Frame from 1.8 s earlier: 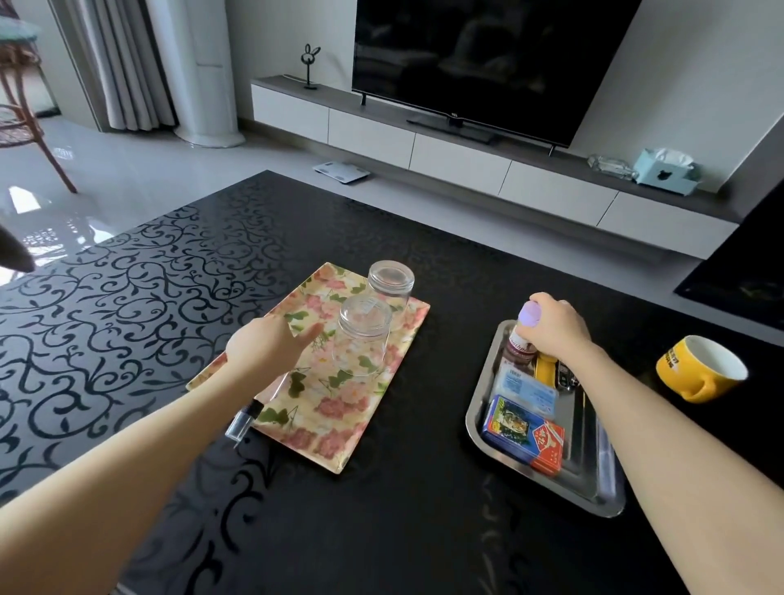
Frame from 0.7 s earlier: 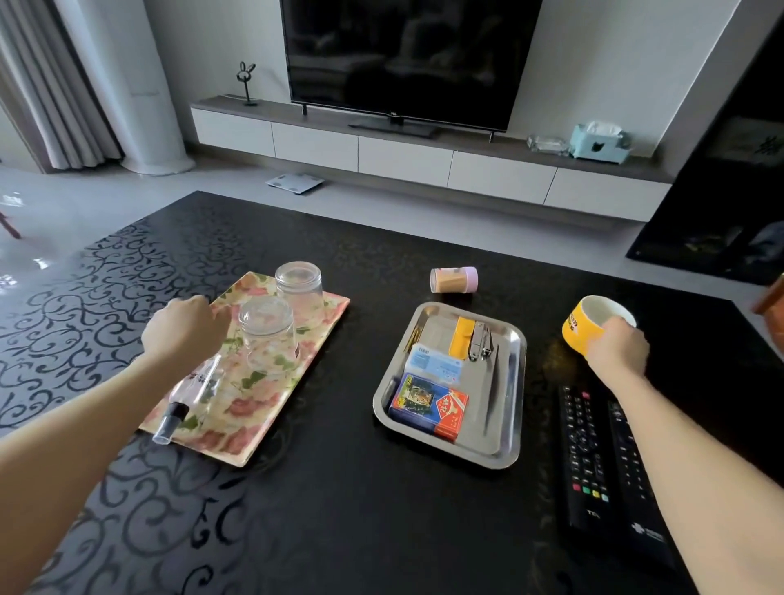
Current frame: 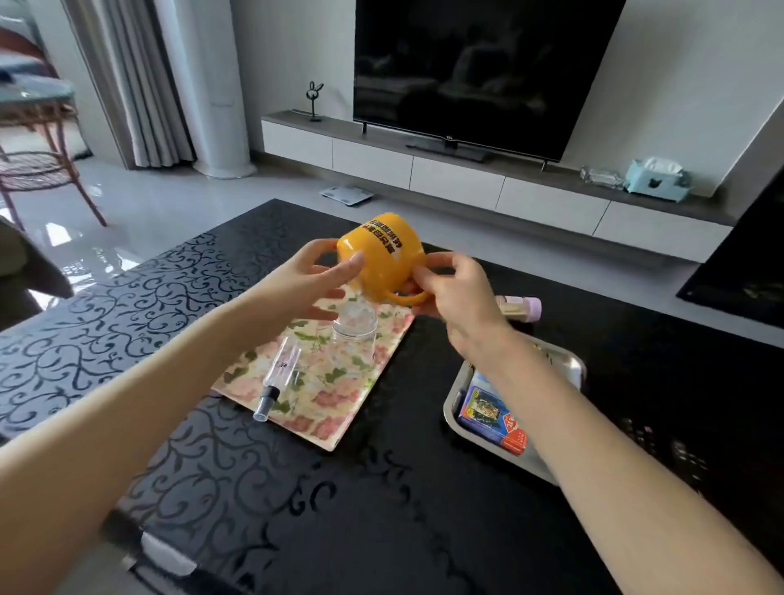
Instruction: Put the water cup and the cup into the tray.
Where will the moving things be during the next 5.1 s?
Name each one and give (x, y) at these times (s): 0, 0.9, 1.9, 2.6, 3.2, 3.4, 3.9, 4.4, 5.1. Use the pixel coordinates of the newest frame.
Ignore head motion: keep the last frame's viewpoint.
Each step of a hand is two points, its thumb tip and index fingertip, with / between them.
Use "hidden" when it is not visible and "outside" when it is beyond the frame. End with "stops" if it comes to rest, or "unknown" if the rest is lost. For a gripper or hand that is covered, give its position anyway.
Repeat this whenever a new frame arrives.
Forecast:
toothpick holder with purple lid: (517, 309) (458, 288) (464, 300) (490, 332) (475, 326) stops
yellow mug: (382, 256) (278, 289) (293, 292) stops
clear spray bottle: (278, 377) (278, 377) (278, 377) (278, 377) (248, 350) (230, 342) (375, 399) (559, 354) (549, 348)
left hand: (364, 260)/(355, 249) (301, 297)/(291, 253) (323, 250)/(318, 242) (269, 308)/(262, 316) (246, 366)/(242, 343) (232, 343)/(229, 338) (407, 377)/(370, 386) (443, 426)/(412, 393) (429, 413)/(409, 386)
right hand: (417, 267)/(420, 260) (470, 276)/(467, 261) (455, 314)/(475, 293) (480, 332)/(483, 302) (332, 398)/(337, 381) (328, 393)/(335, 376) (371, 406)/(383, 394) (544, 359)/(561, 358) (536, 353)/(555, 346)

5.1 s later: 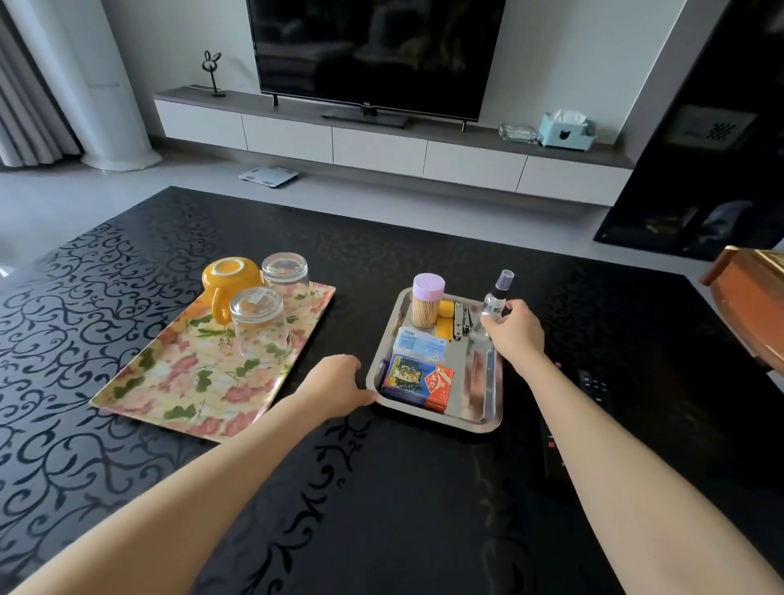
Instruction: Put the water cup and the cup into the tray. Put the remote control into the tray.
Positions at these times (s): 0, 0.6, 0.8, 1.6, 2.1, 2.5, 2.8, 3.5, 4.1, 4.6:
clear spray bottle: (494, 307) (496, 286) (529, 286) stops
black remote with colored buttons: (554, 444) (554, 444) (554, 444) (554, 444) (514, 483) (551, 533) (384, 459) (167, 391) (193, 413) (178, 399)
slim black remote with white logo: (595, 393) hidden hidden (601, 418) (552, 478) (590, 533) (496, 488) (199, 380) (209, 387) (189, 371)
left hand: (379, 388)/(359, 363) (392, 367)/(369, 356) (389, 360)/(365, 349) (333, 394)/(332, 385) (542, 503)/(513, 520) (583, 594)/(545, 558) (420, 487)/(386, 479) (242, 387)/(197, 419) (150, 396)/(181, 341) (134, 388)/(135, 362)
right hand: (483, 314)/(503, 305) (482, 290)/(500, 278) (482, 300)/(505, 281) (543, 459)/(594, 438) (556, 480)/(557, 481) (584, 537)/(578, 547) (520, 486)/(536, 530) (238, 371)/(232, 376) (185, 470)/(211, 404) (220, 425)/(213, 381)

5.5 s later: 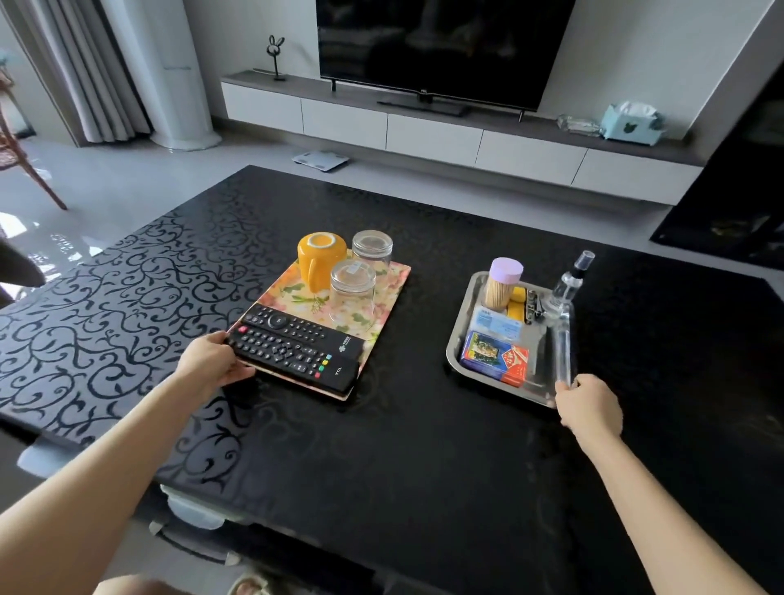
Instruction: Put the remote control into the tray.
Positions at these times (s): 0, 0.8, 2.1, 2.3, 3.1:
floral rectangular tray: (321, 319) (374, 293) (372, 302) (379, 288) (381, 284)
stainless steel tray: (514, 337) (488, 336) (466, 339) (478, 327) (478, 322)
left hand: (238, 360)/(250, 341) (315, 326)/(322, 307) (307, 332)/(310, 332) (339, 342)/(338, 332) (403, 350)/(404, 339)
right hand: (562, 383)/(564, 397) (561, 392)/(564, 387) (543, 387)/(556, 391) (554, 386)/(572, 376) (559, 375)/(555, 367)

